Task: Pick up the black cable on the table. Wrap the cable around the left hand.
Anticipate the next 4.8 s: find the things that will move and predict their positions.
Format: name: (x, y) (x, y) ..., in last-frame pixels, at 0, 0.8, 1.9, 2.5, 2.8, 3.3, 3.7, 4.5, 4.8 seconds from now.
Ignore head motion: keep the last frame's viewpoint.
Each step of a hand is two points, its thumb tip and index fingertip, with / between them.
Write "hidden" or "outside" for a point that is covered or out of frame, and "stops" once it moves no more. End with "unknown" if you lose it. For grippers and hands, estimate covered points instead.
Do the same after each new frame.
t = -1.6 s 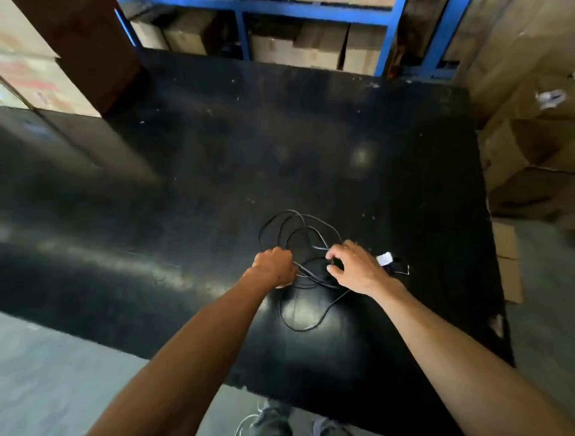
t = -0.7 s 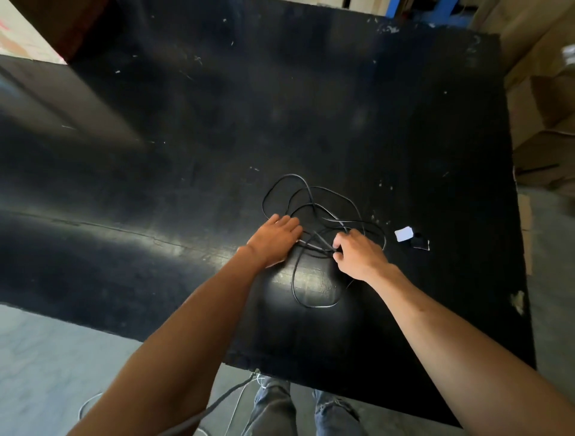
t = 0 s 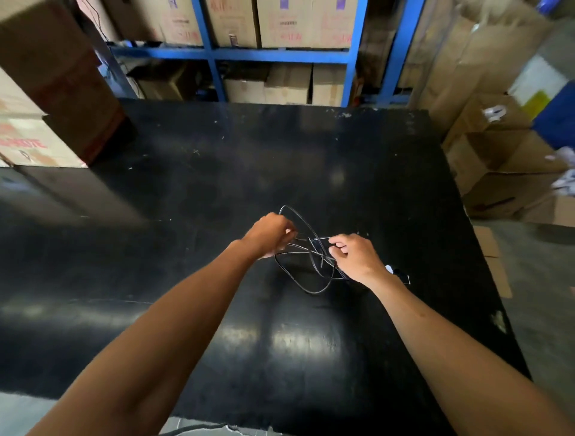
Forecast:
black cable: (307, 252) (322, 230) (338, 233) (306, 187) (307, 223) (313, 189) (319, 193) (339, 214) (360, 190)
left hand: (292, 232)/(292, 236) (290, 127)/(295, 122) (307, 140)/(335, 165) (242, 60)/(271, 45) (284, 79)/(329, 81) (267, 95)/(288, 112) (255, 37)/(283, 25) (314, 142)/(336, 170) (284, 117)/(304, 136)
right hand: (331, 249)/(328, 244) (319, 201)/(313, 214) (334, 159)/(342, 177) (309, 182)/(296, 205) (302, 177)/(316, 205) (309, 180)/(309, 189) (312, 213)/(298, 209) (345, 173)/(353, 175) (327, 156)/(332, 159)

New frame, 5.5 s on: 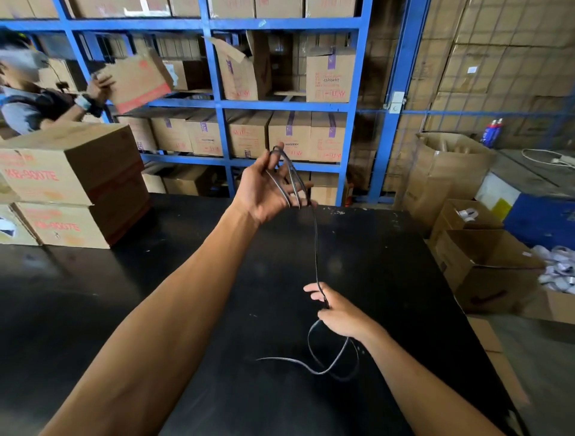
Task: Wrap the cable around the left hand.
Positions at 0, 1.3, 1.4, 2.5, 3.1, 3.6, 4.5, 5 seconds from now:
black cable: (315, 261) (310, 239) (307, 262) (291, 276) (307, 215) (283, 262) (294, 219) (302, 248)
left hand: (273, 155)/(292, 151) (321, 196)/(345, 210) (323, 232)/(335, 255) (307, 259)/(299, 281) (308, 182)/(333, 182) (299, 241)/(294, 259) (276, 172)/(292, 185) (306, 247)/(319, 240)
right hand: (325, 314)/(304, 293) (329, 247)/(332, 253) (332, 239)/(333, 239) (318, 244)/(329, 253) (320, 280)/(313, 297) (319, 251)/(338, 256) (325, 237)/(317, 250) (346, 236)/(336, 229)

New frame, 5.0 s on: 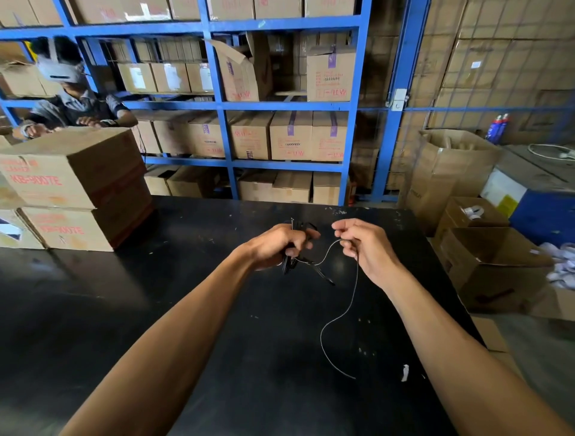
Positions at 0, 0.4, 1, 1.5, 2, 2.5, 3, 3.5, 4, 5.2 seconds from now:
black cable: (298, 250) (302, 247) (302, 242) (304, 241) (293, 245) (261, 246) (269, 202) (301, 196) (270, 182) (296, 220)
left hand: (302, 249)/(316, 242) (318, 259)/(316, 258) (322, 237)/(318, 236) (316, 219)/(317, 228) (300, 224)/(299, 230) (273, 207)/(280, 215) (258, 164)/(263, 164) (298, 163)/(303, 171) (261, 149)/(278, 150) (301, 191)/(326, 184)
right hand: (343, 237)/(333, 230) (347, 225)/(346, 219) (343, 233)/(333, 226) (352, 230)/(348, 215) (352, 236)/(350, 231) (374, 253)/(378, 234) (312, 266)/(319, 286) (296, 243)/(295, 240) (334, 283)/(334, 307) (322, 253)/(333, 278)

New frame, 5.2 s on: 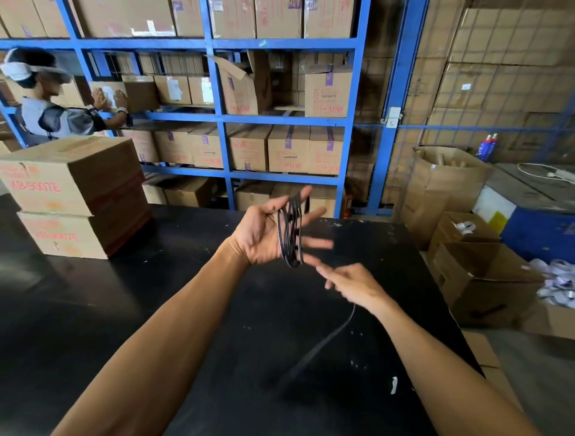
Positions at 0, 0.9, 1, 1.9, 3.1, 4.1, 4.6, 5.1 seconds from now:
black cable: (290, 232) (287, 212) (286, 214) (306, 255) (309, 254) (324, 256) (333, 248) (320, 251)
left hand: (295, 204)/(319, 198) (277, 192)/(293, 177) (280, 193)/(298, 179) (296, 223)/(320, 230) (311, 214)/(341, 238) (328, 251)/(315, 209) (335, 234)/(332, 231) (321, 220)/(313, 232)
right hand: (315, 264)/(326, 289) (323, 267)/(315, 270) (330, 261)/(328, 273) (320, 251)/(320, 236) (315, 240)/(318, 234) (342, 236)/(337, 219) (349, 233)/(339, 220) (337, 240)/(332, 226)

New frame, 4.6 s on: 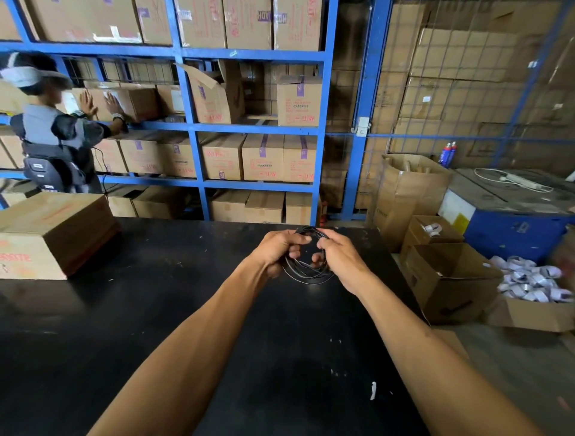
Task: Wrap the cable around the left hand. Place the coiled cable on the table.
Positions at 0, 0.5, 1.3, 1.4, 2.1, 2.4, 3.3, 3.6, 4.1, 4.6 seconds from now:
black cable: (308, 257) (295, 262) (291, 265) (300, 272) (299, 262) (313, 269) (319, 285) (326, 296) (339, 329) (341, 345)
left hand: (309, 244)/(306, 240) (295, 230)/(288, 242) (285, 231)/(295, 258) (284, 214)/(301, 243) (267, 235)/(285, 256) (294, 237)/(296, 258) (310, 250)/(315, 267) (314, 259)/(319, 275) (326, 308)/(332, 318) (333, 325)/(338, 333)
right hand: (323, 242)/(312, 230) (311, 250)/(306, 236) (313, 269)/(304, 258) (320, 264)/(313, 258) (316, 249)/(317, 242) (324, 244)/(319, 240) (330, 261)/(324, 254) (331, 277)/(330, 270) (355, 298)/(350, 304) (379, 383)/(370, 375)

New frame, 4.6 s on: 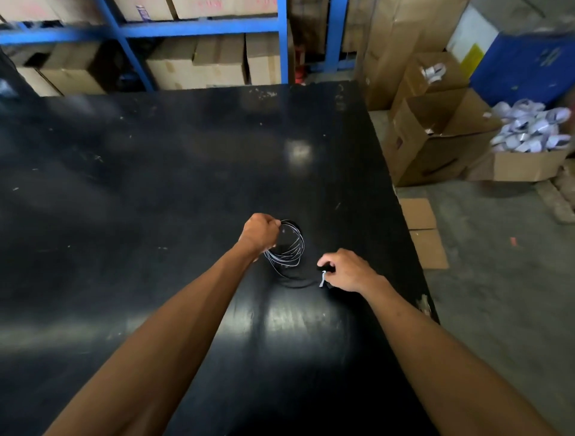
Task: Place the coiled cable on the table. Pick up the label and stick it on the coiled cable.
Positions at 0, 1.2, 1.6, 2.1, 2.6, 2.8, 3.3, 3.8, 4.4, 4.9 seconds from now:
black cable: (285, 245) (298, 233) (298, 224) (264, 212) (277, 208) (281, 220) (287, 216) (285, 208) (271, 182) (260, 164)
black and white label: (324, 276) (309, 233) (310, 232) (264, 195) (282, 189) (284, 189) (287, 183) hidden hidden hidden
left hand: (276, 222)/(281, 232) (288, 209)/(296, 214) (294, 207)/(301, 206) (252, 198)/(256, 199) (271, 187)/(277, 189) (281, 201)/(290, 194) (286, 197)/(291, 189) (282, 202)/(282, 197) (247, 167)/(254, 159) (236, 154)/(244, 147)
right hand: (327, 275)/(319, 267) (306, 225)/(310, 226) (304, 217)/(297, 209) (304, 222)/(311, 205) (288, 207)/(288, 183) (292, 195)/(295, 188) (292, 184)/(294, 177) (302, 172)/(301, 166) (279, 179)/(281, 156) (282, 196)/(275, 178)

